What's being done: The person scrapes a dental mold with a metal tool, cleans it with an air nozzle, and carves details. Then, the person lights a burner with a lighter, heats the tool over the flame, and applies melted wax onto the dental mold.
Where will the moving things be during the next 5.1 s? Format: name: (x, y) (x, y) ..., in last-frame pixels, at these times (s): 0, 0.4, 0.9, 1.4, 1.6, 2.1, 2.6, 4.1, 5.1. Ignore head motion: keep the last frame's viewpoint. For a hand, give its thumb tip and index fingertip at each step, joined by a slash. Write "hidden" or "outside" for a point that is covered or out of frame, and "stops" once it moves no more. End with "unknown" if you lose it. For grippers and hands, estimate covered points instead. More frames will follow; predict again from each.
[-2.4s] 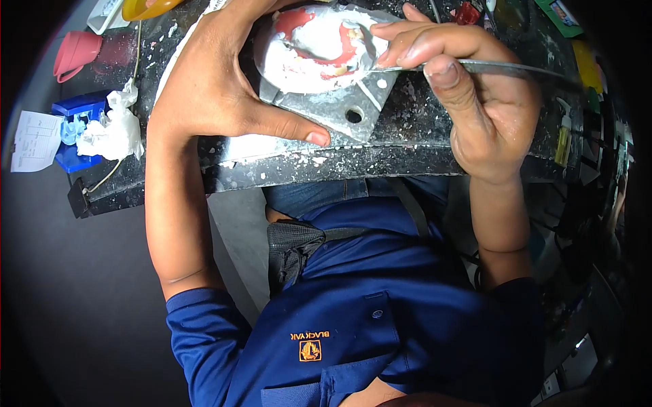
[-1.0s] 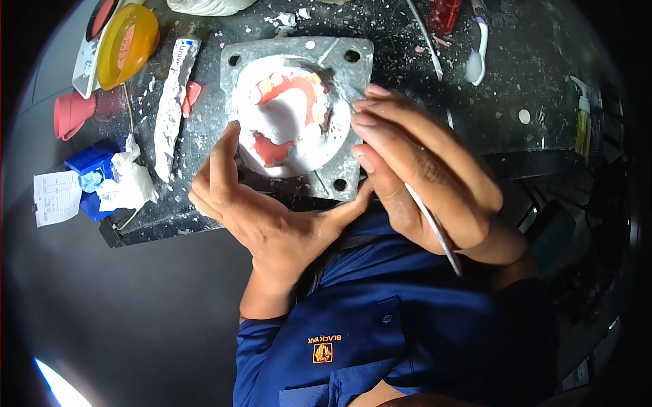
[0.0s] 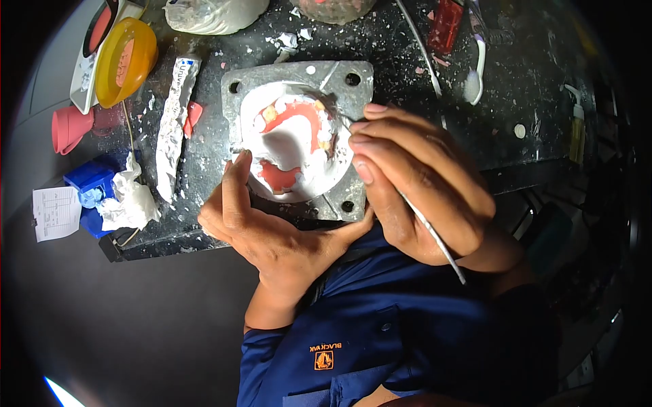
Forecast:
metal carving tool: (412, 207) (407, 201) (406, 196) (444, 176) (492, 141) (445, 205) (412, 170) (402, 179) (406, 159)
left hand: (362, 195)/(242, 157) (364, 193)/(240, 158) (371, 194)/(237, 157) (360, 203)/(230, 158) (323, 213)/(198, 165) (313, 223)/(209, 191) (335, 207)/(184, 152) (345, 201)/(204, 146) (340, 200)/(203, 144)
right hand: (372, 155)/(367, 135) (368, 162)/(365, 139) (368, 162)/(361, 137) (407, 144)/(401, 115) (466, 123)/(457, 91) (419, 223)/(410, 179) (372, 179)/(364, 167) (361, 178)/(352, 162) (365, 169)/(355, 158)

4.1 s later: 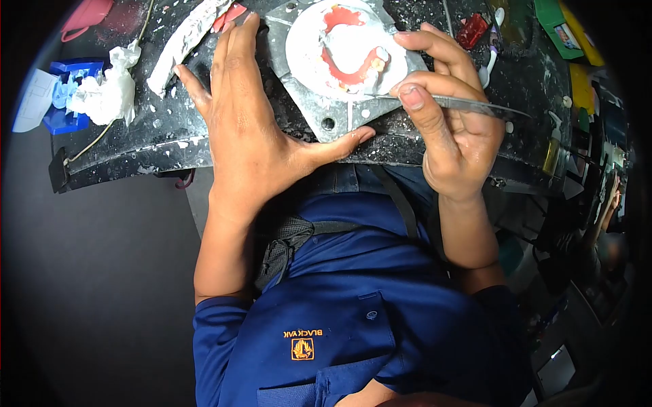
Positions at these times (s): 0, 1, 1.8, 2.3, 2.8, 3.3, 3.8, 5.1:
metal carving tool: (443, 102) (450, 85) (453, 81) (449, 82) (443, 84) (447, 89) (445, 95) (457, 67)
left hand: (359, 136)/(273, 9) (353, 133)/(267, 11) (348, 132)/(268, 11) (343, 135)/(273, 7) (341, 137)/(284, 3) (341, 136)/(276, 5) (339, 135)/(276, 7) (320, 140)/outside
right hand: (407, 92)/(399, 80) (416, 82)/(401, 79) (422, 82)/(404, 83) (420, 85)/(405, 84) (409, 89)/(395, 86) (416, 91)/(400, 87) (411, 97)/(394, 90) (426, 74)/(406, 74)

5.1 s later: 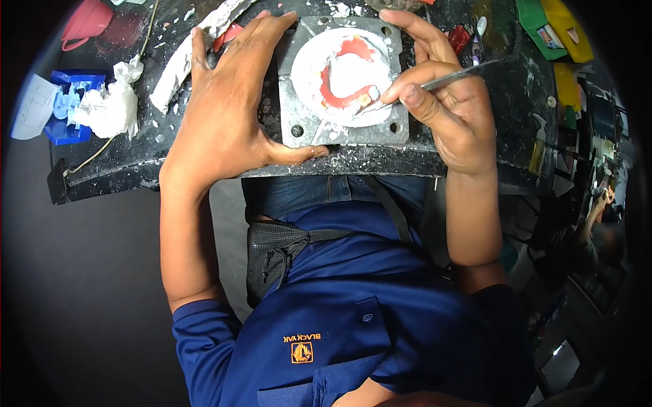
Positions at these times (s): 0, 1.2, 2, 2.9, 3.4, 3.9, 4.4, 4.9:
metal carving tool: (436, 83) (502, 113) (469, 92) (449, 93) (452, 91) (444, 130) (439, 118) (422, 136)
left hand: (315, 154)/(280, 17) (326, 184)/(258, 69) (364, 168)/(290, 44) (354, 169)/(288, 33) (356, 171)/(292, 33) (356, 170)/(295, 33) (353, 163)/(290, 30) (350, 167)/(292, 30)
right hand: (407, 92)/(390, 92) (473, 101)/(465, 91) (442, 66)/(436, 51) (411, 76)/(408, 66) (419, 78)/(414, 64) (409, 98)/(403, 71) (424, 100)/(424, 79) (420, 118)/(409, 82)

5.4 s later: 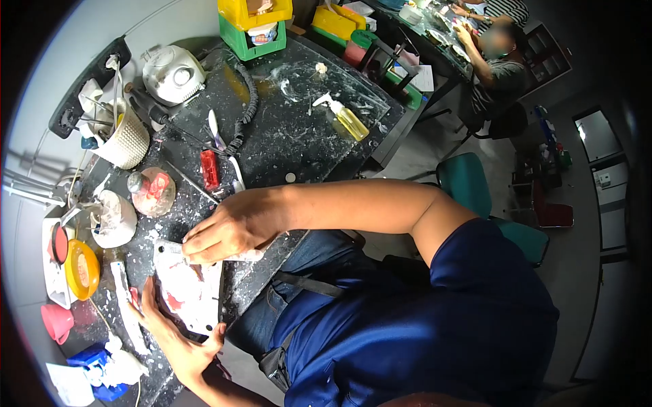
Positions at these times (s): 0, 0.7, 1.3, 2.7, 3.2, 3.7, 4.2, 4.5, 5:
metal flask with dental mold: (188, 287) (185, 287) (187, 291) (243, 388) (264, 396) (263, 399) (246, 400) (243, 397) (224, 374)
metal carving tool: (242, 255) (235, 244) (243, 216) stops
metal air nozzle gun: hidden hidden hidden (425, 299) (366, 330) (351, 349) (440, 273) (404, 244) (448, 255)
left hand: (225, 320)/(144, 282) (220, 323)/(150, 283) (220, 319)/(146, 290) (266, 393)/(219, 402) (297, 400)/outside (285, 397)/outside (276, 399)/outside (273, 396)/outside (261, 378)/(192, 390)
right hand: (217, 262)/(196, 260) (199, 270)/(184, 260) (261, 198)/(282, 188) (426, 327)/(420, 313) (373, 356)/(378, 333) (359, 372)/(373, 348) (445, 304)/(433, 288) (422, 269)/(413, 253) (447, 277)/(449, 262)

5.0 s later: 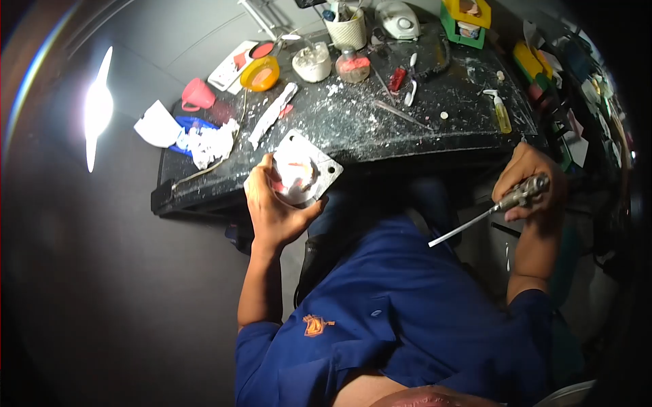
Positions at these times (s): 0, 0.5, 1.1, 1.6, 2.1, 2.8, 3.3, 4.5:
metal flask with dental mold: (303, 171) (309, 169) (309, 172) (300, 159) (319, 111) (325, 122) stops
metal air nozzle gun: (517, 195) (573, 159) (531, 174) (480, 191) (509, 167) (495, 168) hidden hidden
left hand: (317, 205)/(271, 159) (325, 197)/(282, 166) (325, 200)/(281, 170) (318, 184)/(274, 160) (333, 133)/(297, 110) (289, 126)/(268, 126) (297, 128)/(276, 124) (244, 46)/(224, 54)
right hand: (508, 215)/(516, 209) (574, 180)/(560, 171) (535, 202)/(517, 191) (478, 211)/(480, 205) (499, 157)/(498, 167) (492, 163)/(496, 159) (462, 132)/(467, 126) (340, 62)/(345, 45)

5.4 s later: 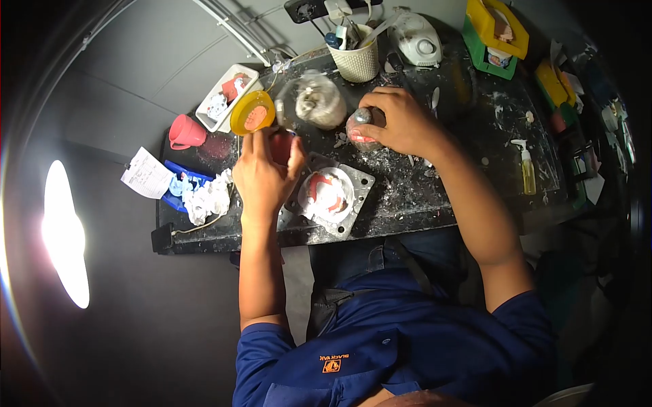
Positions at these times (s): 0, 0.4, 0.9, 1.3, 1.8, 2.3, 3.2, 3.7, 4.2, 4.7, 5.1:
glass alcohol burner with pink wax: (365, 130) (366, 130) (369, 147) (364, 150) (373, 149) (374, 147) (374, 147) (374, 147) (374, 147) (374, 147) (367, 137)
small metal burner cap: (364, 115) (365, 114) (366, 131) (371, 134) (430, 77) (469, 129) stops
pan of pink wax on plaster stand: (282, 146) (313, 105) (333, 97) stops
red lighter: (416, 127) (416, 127) (416, 127) (416, 127) (416, 127) (416, 127) (403, 103) (400, 112) (398, 130) (412, 114) (402, 132)
left hand: (296, 142)/(275, 134) (344, 99)/(289, 104) (368, 155)/(340, 125) (364, 155)/(360, 140) (381, 160)/(367, 139) (329, 158)/(305, 141) (273, 114)/(279, 115) (270, 116)/(277, 116) (267, 117)/(275, 116) (266, 118)/(271, 113) (269, 116)/(278, 124)
right hand: (359, 127)/(367, 109) (362, 127)/(371, 111) (366, 143)/(376, 129) (377, 148)/(381, 138) (418, 82)/(428, 60) (457, 132)/(468, 104) (396, 114)/(394, 101) (390, 117)/(376, 100) (393, 124)/(380, 126) (406, 121)/(398, 109) (383, 156)/(378, 117)

